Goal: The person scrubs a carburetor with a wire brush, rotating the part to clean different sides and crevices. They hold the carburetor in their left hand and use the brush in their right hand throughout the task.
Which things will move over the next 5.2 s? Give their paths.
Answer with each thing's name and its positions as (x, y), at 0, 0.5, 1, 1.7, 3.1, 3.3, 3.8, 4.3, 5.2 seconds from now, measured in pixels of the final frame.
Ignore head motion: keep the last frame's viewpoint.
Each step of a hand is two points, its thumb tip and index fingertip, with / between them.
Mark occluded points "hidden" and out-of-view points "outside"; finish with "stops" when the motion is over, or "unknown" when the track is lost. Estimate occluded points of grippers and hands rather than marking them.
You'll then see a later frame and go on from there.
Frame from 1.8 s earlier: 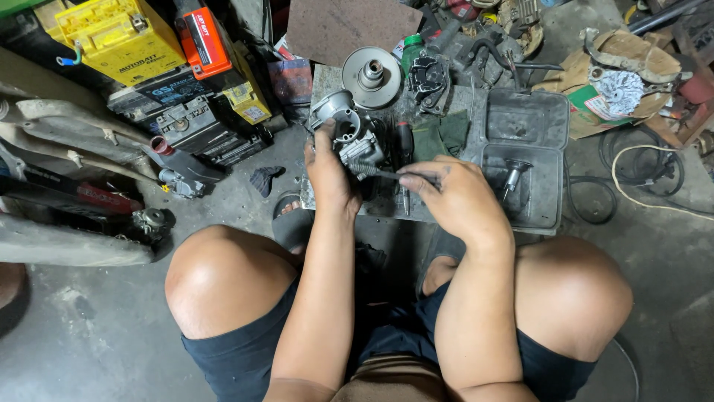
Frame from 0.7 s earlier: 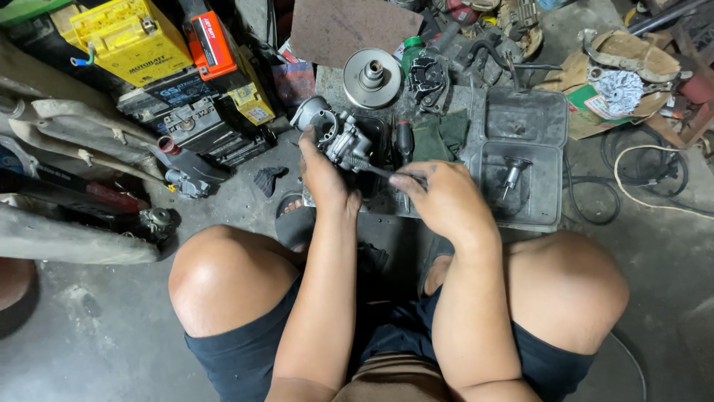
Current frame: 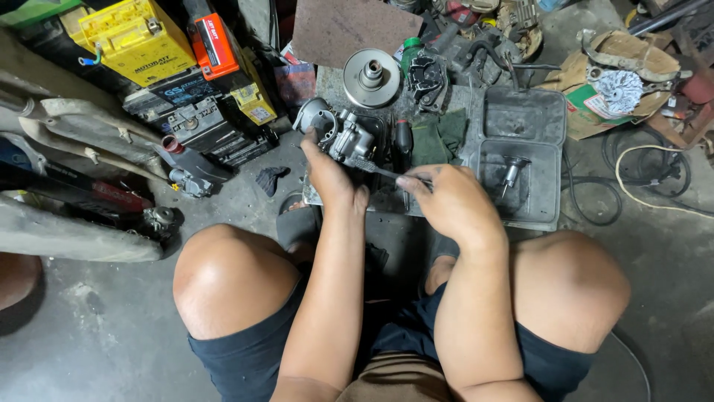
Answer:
dark-handled wire brush: (388, 173) (386, 183) (392, 170) (389, 170) (402, 175) (400, 174) (395, 178) (398, 179) (411, 166)
left hand: (308, 118)/(325, 124) (309, 121)/(325, 127) (321, 120)/(328, 131) (325, 118)/(324, 130) (317, 115)/(330, 125) (317, 116)/(329, 123) (314, 119)/(328, 122) (314, 120)/(327, 124) (298, 118)/(325, 127)
right hand: (407, 179)/(403, 182) (401, 187)/(396, 189) (404, 175)/(398, 178) (406, 176)/(398, 181) (419, 181)/(411, 181) (416, 180)/(407, 182) (412, 187)/(408, 185) (412, 189)/(411, 190) (431, 176)/(425, 177)

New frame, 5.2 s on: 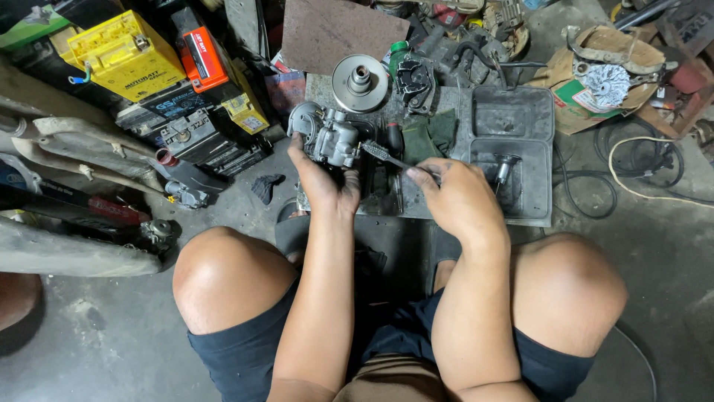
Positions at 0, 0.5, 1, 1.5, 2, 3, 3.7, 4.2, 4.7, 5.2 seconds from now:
silver metal carburetor: (326, 134) (324, 135) (327, 136) (336, 138) (342, 138) (344, 138) (342, 140) (335, 144) (323, 142) (323, 143)
dark-handled wire brush: (400, 164) (389, 171) (395, 160) (400, 164) (400, 160) (403, 153) (404, 156) (403, 151) (395, 156) (384, 170)
left hand: (287, 123)/(315, 131) (288, 122)/(315, 129) (290, 122)/(316, 130) (305, 120)/(330, 131) (310, 117)/(336, 126) (320, 124)/(331, 128) (319, 130)/(322, 131) (302, 140)/(319, 128) (288, 142)/(316, 127) (283, 138)/(307, 128)
right hand: (419, 173)/(415, 174) (404, 178)/(400, 180) (411, 168)/(409, 168) (417, 170)/(416, 170) (409, 162)/(408, 161) (412, 159)/(414, 155) (411, 162)/(412, 158) (415, 160)/(418, 156) (411, 166)/(409, 164) (396, 179)/(391, 183)

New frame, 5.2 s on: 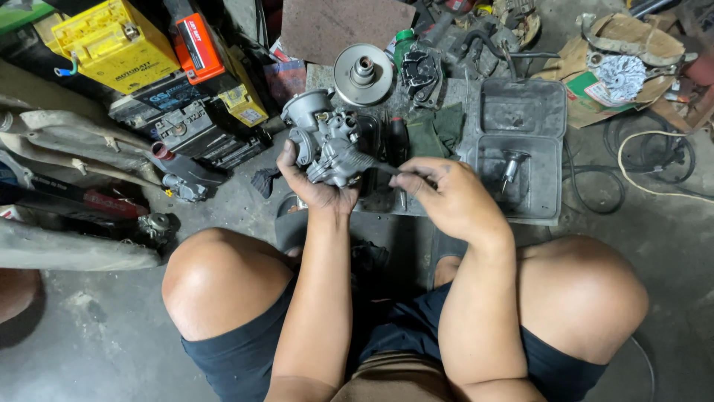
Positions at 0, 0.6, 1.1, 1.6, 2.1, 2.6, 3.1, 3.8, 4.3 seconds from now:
silver metal carburetor: (325, 140) (328, 142) (330, 144) (338, 146) (344, 148) (347, 148) (349, 149) (368, 168) (367, 167)
dark-handled wire brush: (388, 169) (390, 168) (399, 161) (391, 169) (399, 158) (406, 158) (400, 165) (420, 182) (418, 176)
left hand: (283, 135)/(308, 124) (286, 139)/(311, 126) (288, 140)/(314, 125) (298, 146)/(320, 127) (307, 148)/(324, 126) (312, 148)/(324, 128) (313, 148)/(326, 120) (351, 146)/(362, 142) (350, 146)/(361, 150)
right hand: (401, 178)/(395, 182) (403, 179)/(398, 181) (413, 172)/(412, 169) (402, 176)/(401, 174) (412, 169)/(413, 167) (421, 170)/(421, 166) (412, 172)/(408, 170) (428, 184)/(427, 172) (428, 180)/(431, 171)

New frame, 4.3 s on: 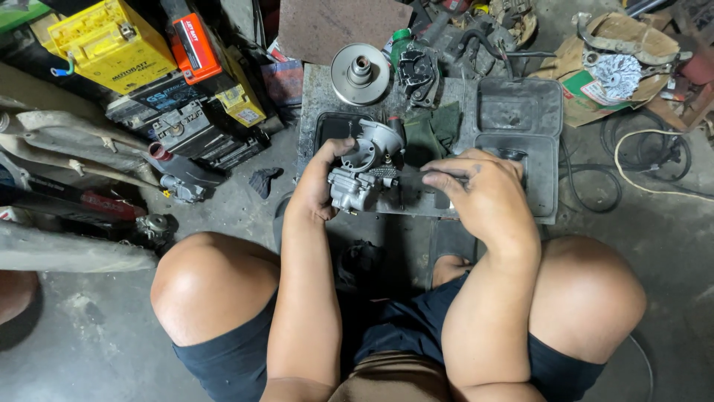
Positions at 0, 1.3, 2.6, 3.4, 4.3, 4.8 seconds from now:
silver metal carburetor: (364, 166) (362, 164) (354, 161) (361, 160) (325, 146) (320, 151)
dark-handled wire brush: (415, 175) (417, 168) (422, 157) (425, 161) (385, 165) (381, 166)
left hand: (347, 145)/(358, 149) (339, 145)/(357, 150) (325, 136)/(347, 137) (336, 142)/(352, 144) (280, 144)/(309, 127) (273, 147)/(308, 135)
right hand: (425, 179)/(428, 170) (426, 169)/(427, 164) (435, 162)/(435, 157) (436, 165)/(439, 157) (393, 180)/(389, 180) (390, 192)/(388, 190)

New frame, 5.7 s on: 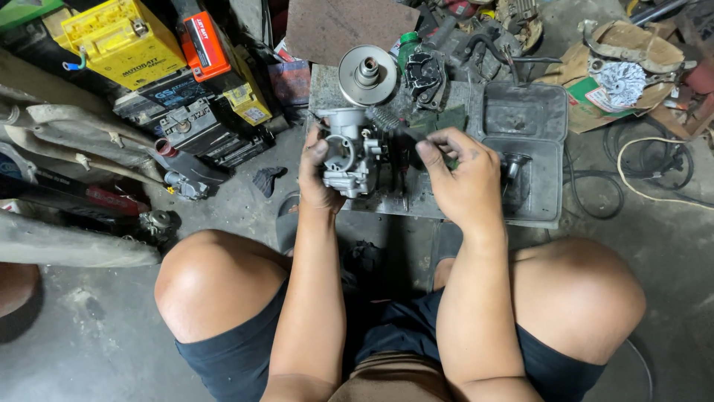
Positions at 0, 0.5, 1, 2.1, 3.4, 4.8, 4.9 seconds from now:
silver metal carburetor: (349, 152) (363, 156) (366, 156) (366, 148) (375, 151) stops
dark-handled wire brush: (408, 132) (400, 149) (406, 143) (411, 148) (400, 157) (402, 152) (404, 151)
left hand: (324, 144)/(336, 115) (355, 153)/(347, 127) (366, 152)/(355, 128) (387, 153)/(332, 108) (395, 168)/(354, 109) (394, 169)/(356, 113) (397, 170)/(361, 112)
right hand: (420, 142)/(425, 145) (412, 157)/(418, 159) (414, 154)/(424, 152) (424, 159)/(430, 158) (413, 168)/(415, 168) (413, 164)/(420, 162) (413, 164)/(420, 159)

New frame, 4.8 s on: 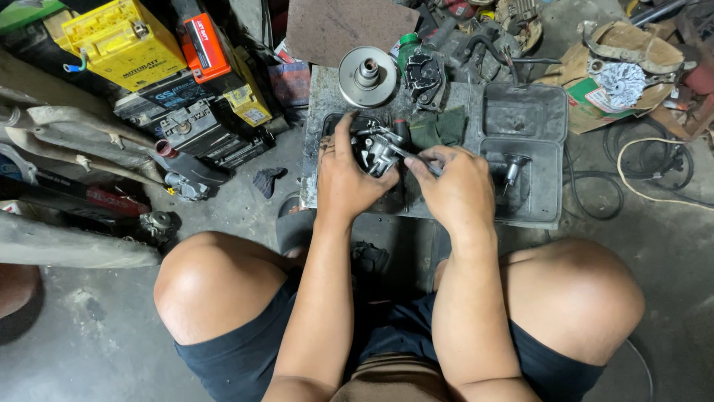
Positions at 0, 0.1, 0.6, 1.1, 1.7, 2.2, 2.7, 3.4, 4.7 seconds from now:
silver metal carburetor: (377, 150) (378, 151) (380, 154) (378, 154) (374, 151) (354, 143) (361, 154) (352, 152) (330, 146)
dark-handled wire brush: (402, 152) (403, 151) (399, 161) (395, 165) (400, 161) (408, 149) (409, 149) (405, 153) (395, 161)
left hand: (394, 169)/(355, 114) (396, 170)/(360, 112) (391, 174)/(360, 122) (391, 173)/(359, 124) (389, 172)/(353, 123) (379, 154)/(333, 117) (363, 146)/(330, 124) (336, 146)/(322, 129) (298, 146)/(319, 130)
right hand: (412, 164)/(419, 162) (413, 164)/(419, 159) (413, 176)/(417, 173) (407, 181)/(413, 176) (416, 174)/(415, 171) (423, 162)/(424, 162) (425, 159)/(421, 158) (420, 162)/(417, 162) (411, 170)/(407, 169)

